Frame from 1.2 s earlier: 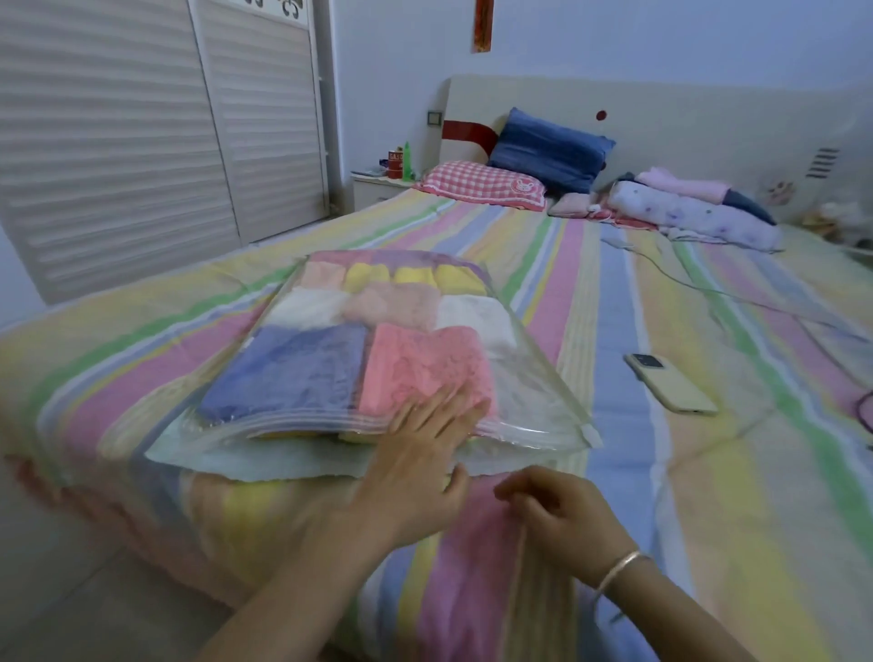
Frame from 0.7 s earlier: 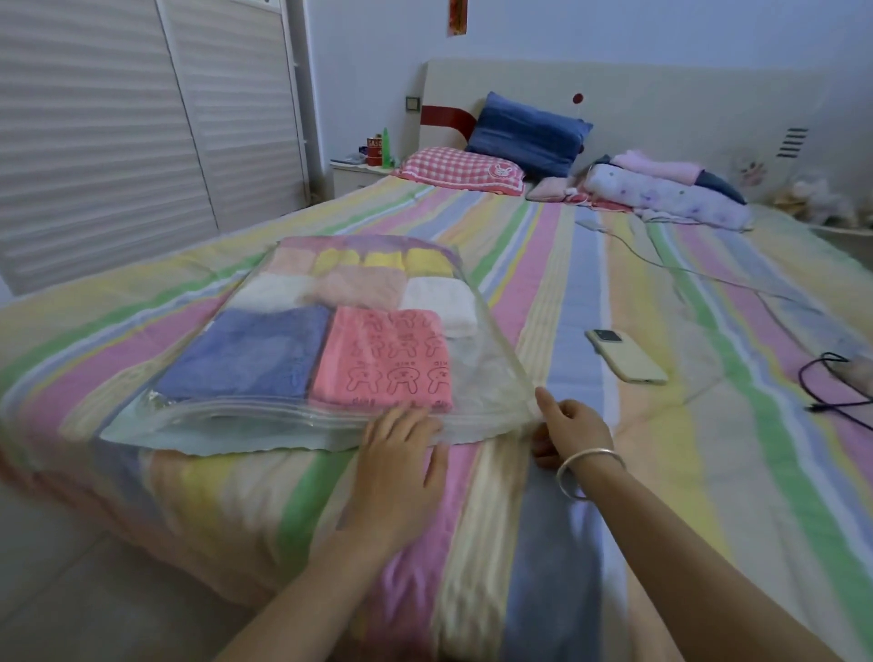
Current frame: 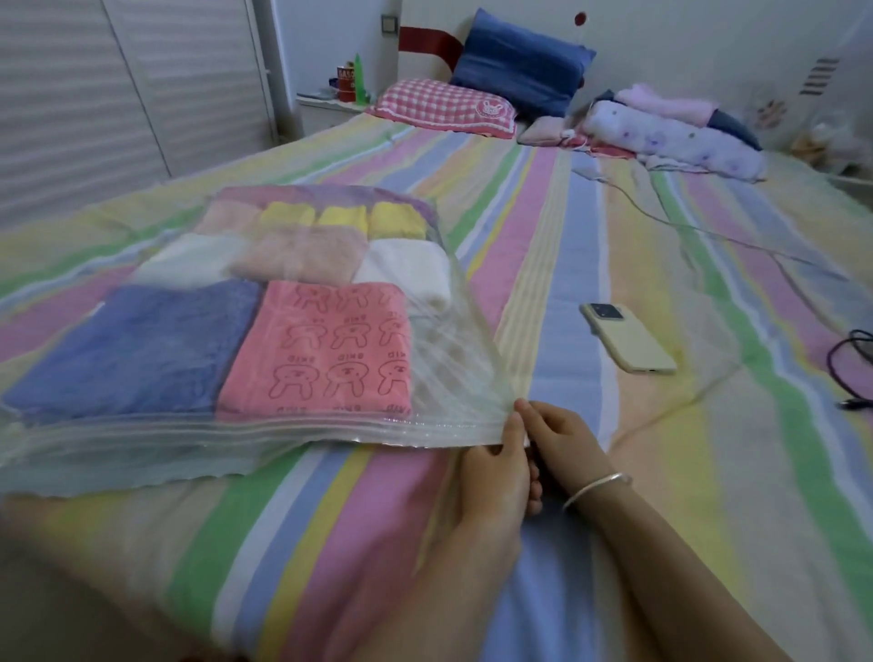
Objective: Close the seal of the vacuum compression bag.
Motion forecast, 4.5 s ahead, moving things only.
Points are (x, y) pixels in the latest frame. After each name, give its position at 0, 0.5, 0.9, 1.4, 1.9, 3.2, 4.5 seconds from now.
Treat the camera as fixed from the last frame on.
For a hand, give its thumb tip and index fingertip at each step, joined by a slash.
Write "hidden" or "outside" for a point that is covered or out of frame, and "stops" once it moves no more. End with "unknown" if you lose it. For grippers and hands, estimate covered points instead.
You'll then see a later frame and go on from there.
clear vacuum bag of folded clothes: (293, 321) (304, 319) (301, 317) (280, 324) (290, 335) (325, 372) (300, 378)
small white sealing slider clip: (525, 440) (498, 434) (474, 430) (400, 434) hidden (331, 514) (46, 586)
left hand: (514, 409)/(537, 461) (519, 415)/(532, 456) (471, 414)/(475, 448) (406, 414)/(403, 458) (434, 422)/(458, 456) (337, 489)/(339, 535) (81, 549)/(48, 609)
right hand: (518, 398)/(516, 440) (520, 410)/(529, 446) (521, 407)/(518, 438) (520, 391)/(530, 439) (448, 414)/(440, 461) (542, 456)/(581, 489) (349, 493)/(352, 541)

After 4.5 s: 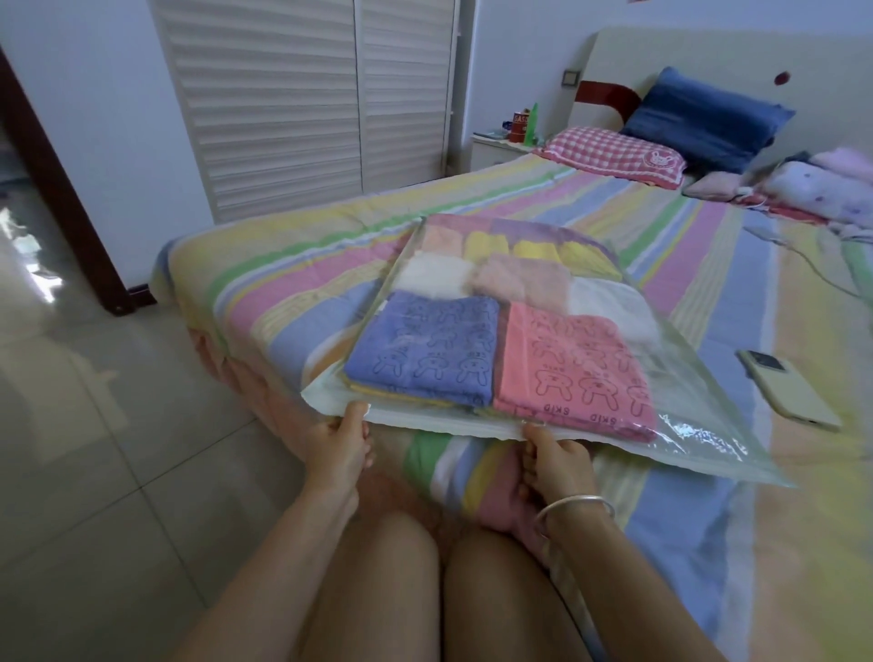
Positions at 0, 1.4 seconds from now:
small white sealing slider clip: (366, 410) (311, 401)
left hand: (367, 403)/(358, 425) (380, 417)/(379, 457)

